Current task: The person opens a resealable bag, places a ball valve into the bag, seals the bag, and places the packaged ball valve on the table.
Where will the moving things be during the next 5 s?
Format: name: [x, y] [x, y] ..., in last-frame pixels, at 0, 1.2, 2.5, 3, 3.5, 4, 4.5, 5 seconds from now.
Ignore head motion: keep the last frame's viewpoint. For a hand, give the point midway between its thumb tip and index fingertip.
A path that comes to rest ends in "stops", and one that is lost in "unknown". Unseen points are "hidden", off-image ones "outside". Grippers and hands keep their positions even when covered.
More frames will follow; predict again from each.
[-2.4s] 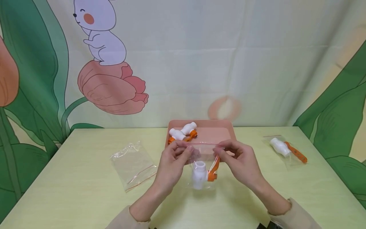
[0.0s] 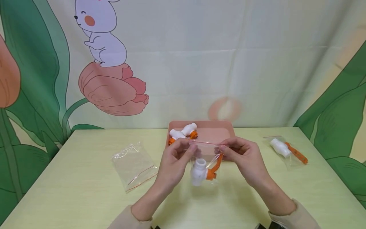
clear zip bag containing a white and orange ball valve: [204, 167] [206, 169] [207, 174] [208, 176] [208, 177] [207, 173] [209, 173] [205, 169]
left hand: [191, 142] [193, 144] [200, 151] [201, 153] [203, 154] [198, 155] [195, 156] [192, 150]
right hand: [211, 144] [214, 143] [208, 151] [205, 153] [204, 155] [209, 155] [212, 157] [214, 148]

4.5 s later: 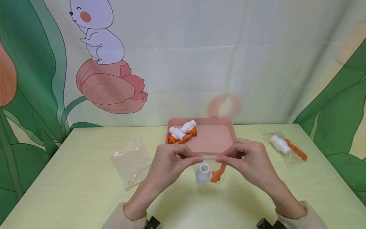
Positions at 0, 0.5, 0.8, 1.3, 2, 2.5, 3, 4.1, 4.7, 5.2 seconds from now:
clear zip bag containing a white and orange ball valve: [209, 171] [206, 167] [203, 164] [203, 154] [211, 153] [215, 156] [226, 153] [263, 157] [267, 156] [271, 151]
left hand: [194, 154] [191, 149] [188, 145] [184, 142] [190, 145] [194, 147] [192, 151] [179, 168] [170, 165] [158, 159]
right hand: [212, 155] [213, 146] [217, 142] [199, 152] [203, 150] [206, 149] [219, 146] [255, 156] [260, 155] [261, 150]

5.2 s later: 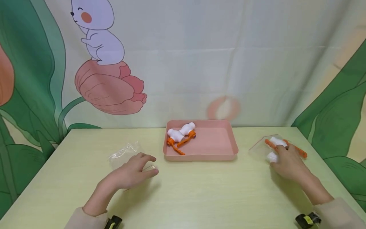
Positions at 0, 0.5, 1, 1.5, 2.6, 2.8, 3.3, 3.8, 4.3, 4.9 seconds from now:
clear zip bag with red seal: [132, 164] [135, 167] [144, 174] [144, 174] [147, 178] [152, 178] [164, 180] [178, 184] [187, 187] [189, 189]
clear zip bag with red seal: hidden [131, 166] [132, 171] [132, 171] [132, 176] stops
left hand: [157, 160] [155, 162] [153, 170] [151, 171] [160, 169] [164, 168] [176, 172] [188, 177] [195, 180] [195, 180]
right hand: [260, 152] [259, 146] [249, 146] [242, 150] [231, 155] [227, 159] [216, 168] [201, 171] [196, 174] [198, 173]

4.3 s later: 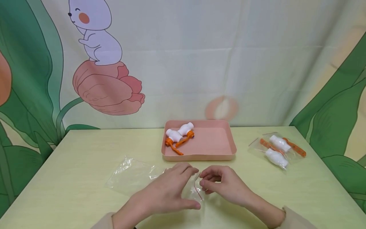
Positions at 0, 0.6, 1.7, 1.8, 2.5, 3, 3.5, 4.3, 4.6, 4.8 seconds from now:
clear zip bag with red seal: [185, 186] [187, 188] [187, 184] [187, 184] [187, 183] [186, 180] [184, 177] stops
left hand: [194, 179] [193, 180] [187, 174] [187, 175] [187, 175] [186, 172] [181, 169] [178, 168] [177, 169] [176, 171]
right hand: [194, 174] [196, 173] [199, 172] [198, 171] [195, 174] [194, 170] [196, 168] [198, 159] [195, 152] [193, 149]

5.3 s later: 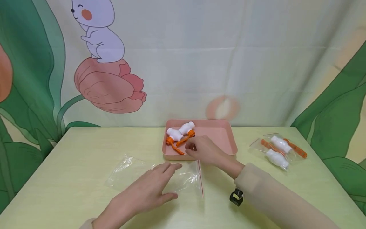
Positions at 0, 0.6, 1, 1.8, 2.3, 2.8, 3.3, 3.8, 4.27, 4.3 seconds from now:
clear zip bag with red seal: [182, 179] [181, 183] [182, 184] [180, 184] [178, 182] [174, 177] [173, 172] [173, 168] stops
white ball valve with orange handle: [174, 137] [174, 137] [174, 136] [175, 137] [175, 139] [180, 133] [197, 135] [205, 150] [203, 155] [203, 155]
left hand: [176, 173] [175, 177] [176, 178] [174, 178] [172, 176] [168, 171] [169, 165] [167, 161] stops
right hand: [182, 147] [177, 148] [178, 149] [179, 144] [180, 145] [186, 140] [203, 145] [212, 157] stops

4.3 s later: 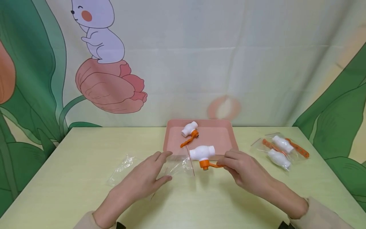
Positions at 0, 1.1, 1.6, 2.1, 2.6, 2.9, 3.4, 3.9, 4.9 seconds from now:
clear zip bag with red seal: [174, 167] [175, 169] [175, 173] [178, 174] [181, 174] [180, 174] [179, 173] [181, 174] [185, 173]
white ball valve with orange handle: [203, 156] [197, 164] [193, 171] [190, 172] [186, 172] [183, 172] [181, 171] [180, 173] [180, 178]
left hand: [169, 159] [172, 163] [181, 165] [183, 168] [188, 166] [187, 166] [184, 164] [186, 165] [191, 163]
right hand: [210, 159] [208, 167] [205, 171] [202, 174] [196, 175] [193, 176] [201, 169] [200, 171] [194, 165]

